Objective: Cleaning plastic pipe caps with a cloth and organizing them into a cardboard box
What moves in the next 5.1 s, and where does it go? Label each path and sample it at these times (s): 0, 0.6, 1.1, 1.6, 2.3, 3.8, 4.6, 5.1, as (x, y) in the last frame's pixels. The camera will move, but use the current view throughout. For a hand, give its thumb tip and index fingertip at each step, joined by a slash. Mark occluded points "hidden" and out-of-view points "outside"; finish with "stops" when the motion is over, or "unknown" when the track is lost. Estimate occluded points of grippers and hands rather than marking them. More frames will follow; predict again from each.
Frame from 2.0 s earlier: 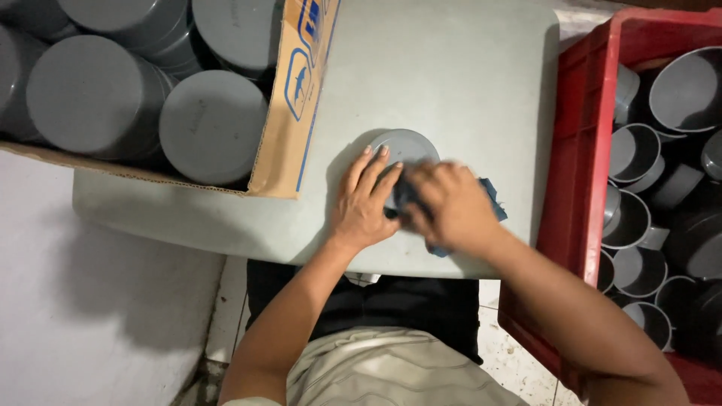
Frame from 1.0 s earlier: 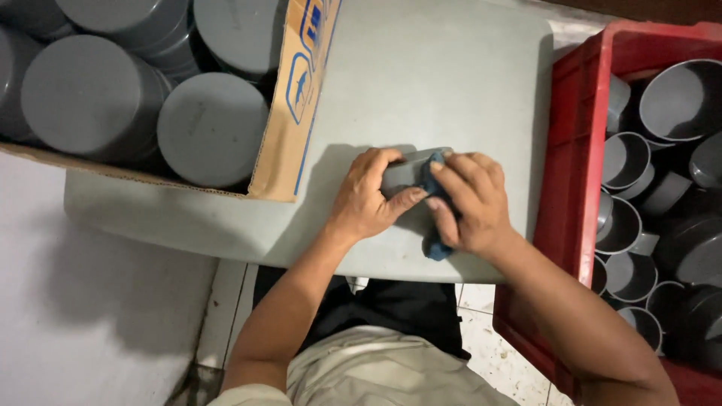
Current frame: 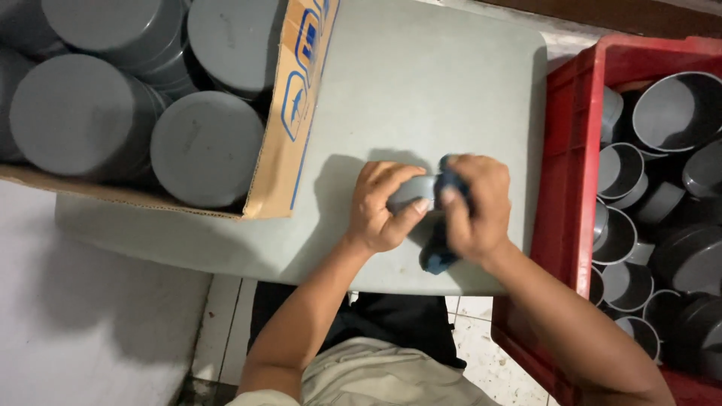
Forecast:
gray plastic pipe cap: (415, 193) (420, 194) (418, 194) (411, 197) (417, 199) (414, 200) (407, 207) (407, 210)
left hand: (427, 206)/(424, 175) (432, 204)/(431, 167) (428, 205)/(413, 171) (390, 197)/(388, 166) (431, 214)/(425, 174) (404, 211)/(391, 165) (407, 223)/(398, 182) (401, 227)/(395, 188)
right hand: (445, 194)/(448, 166) (435, 207)/(436, 180) (437, 209)/(438, 180) (440, 210)/(439, 181) (439, 213)/(436, 186) (439, 216)/(430, 188) (432, 233)/(432, 188) (426, 235)/(420, 199)

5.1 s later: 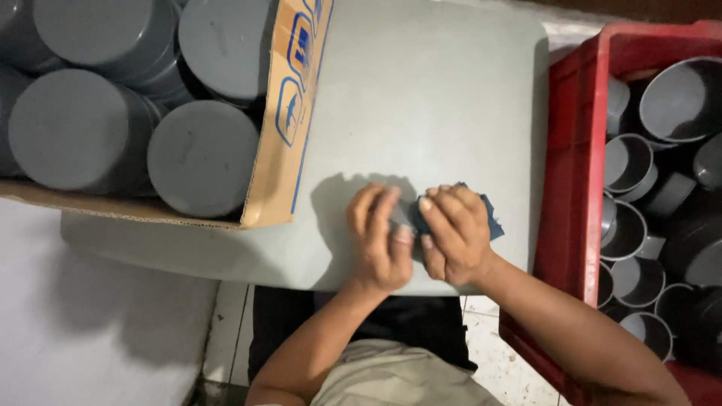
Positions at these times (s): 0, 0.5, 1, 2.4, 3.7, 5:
gray plastic pipe cap: (407, 214) (407, 214) (410, 211) (411, 198) (406, 187) (400, 172)
dark blue cloth: (457, 218) (461, 218) (460, 219) (447, 222) (441, 230) (454, 223)
left hand: (401, 232)/(395, 192) (404, 230)/(395, 190) (418, 230)/(413, 190) (422, 255)/(417, 216) (416, 230)/(410, 191) (408, 222)/(402, 195)
right hand: (427, 239)/(420, 203) (426, 237)/(419, 200) (428, 234)/(420, 197) (436, 217)/(440, 178) (431, 206)/(418, 176) (406, 216)/(398, 179)

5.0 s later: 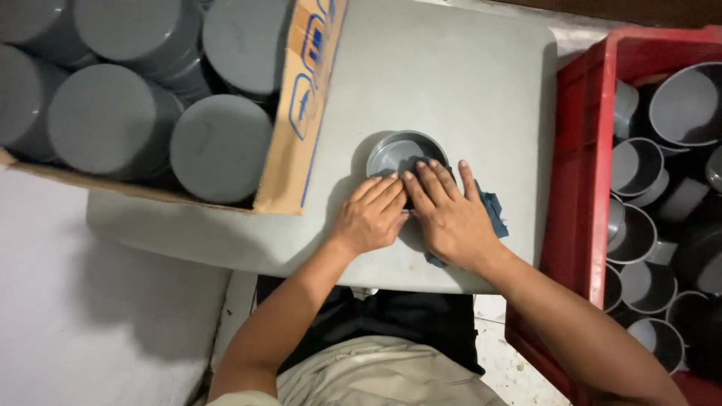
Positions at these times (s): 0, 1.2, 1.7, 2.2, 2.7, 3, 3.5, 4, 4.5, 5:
left hand: (415, 217)/(409, 191) (416, 219)/(405, 187) (415, 215)/(405, 182) (417, 217)/(406, 182) (417, 215)/(403, 184) (415, 209)/(409, 182) (413, 210)/(414, 181) (417, 212)/(410, 177) (417, 212)/(408, 183) (414, 213)/(415, 176)
right hand: (412, 211)/(406, 175) (399, 235)/(405, 175) (409, 215)/(406, 174) (416, 204)/(406, 181) (409, 204)/(406, 178) (419, 192)/(419, 164) (419, 192)/(418, 165) (420, 191)/(416, 168) (417, 199)/(412, 175) (418, 200)/(413, 175)

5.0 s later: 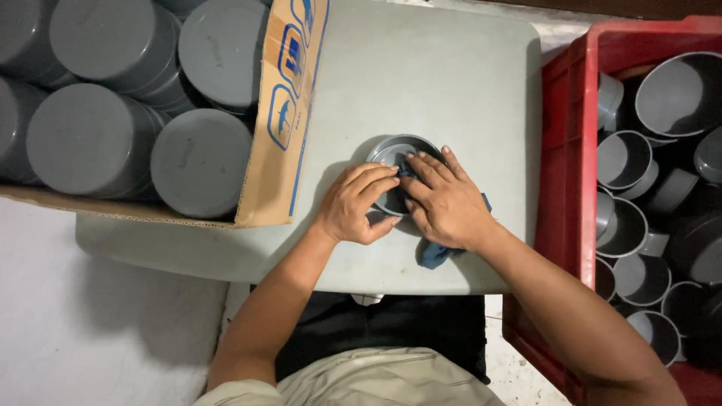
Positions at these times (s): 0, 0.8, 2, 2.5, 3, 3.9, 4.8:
dark blue cloth: (442, 221) (458, 215) (457, 216) (458, 214) (458, 213) (453, 218) (440, 224)
right hand: (406, 203)/(400, 179) (395, 207)/(395, 185) (400, 201)/(398, 177) (401, 202)/(397, 177) (400, 204)/(396, 182) (407, 196)/(402, 174) (419, 189)/(409, 174)

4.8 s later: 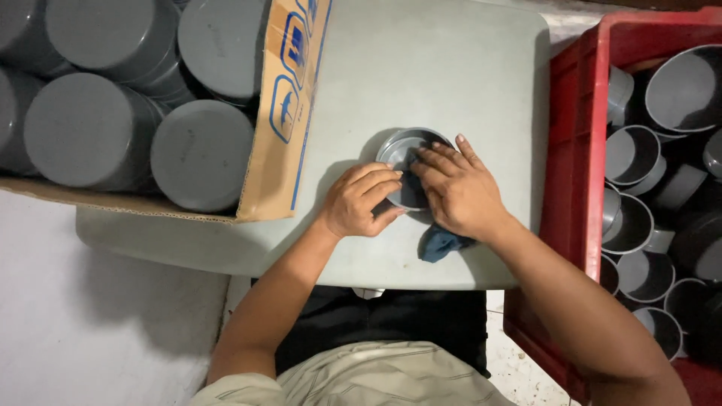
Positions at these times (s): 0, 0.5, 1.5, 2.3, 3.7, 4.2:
gray plastic pipe cap: (414, 168) (412, 166) (412, 176) (413, 162) (415, 160) (395, 155)
dark blue cloth: (444, 220) (445, 218) (448, 199) (443, 210) (450, 222) (439, 203)
left hand: (408, 210)/(400, 185) (415, 209)/(406, 182) (416, 230)/(411, 155) (410, 213)/(400, 146) (417, 206)/(401, 149) (405, 201)/(379, 134)
right hand: (423, 184)/(414, 168) (422, 184)/(416, 163) (394, 229)/(408, 190) (385, 223)/(388, 188) (398, 194)/(421, 188) (418, 207)/(433, 151)

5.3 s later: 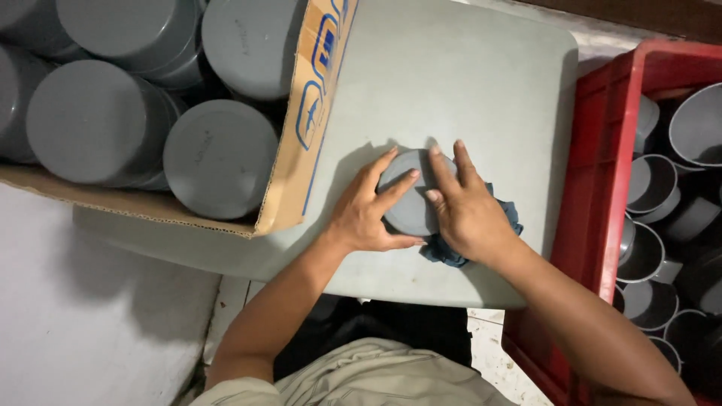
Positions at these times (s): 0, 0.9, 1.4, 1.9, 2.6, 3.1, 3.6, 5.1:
gray plastic pipe cap: (419, 192) (430, 188) outside outside outside outside outside hidden
left hand: (424, 238)/(419, 171) (454, 250)/(425, 168) (368, 123)/outside outside outside outside outside outside
right hand: (435, 192)/(433, 150) (449, 198)/(442, 153) outside outside outside outside outside outside

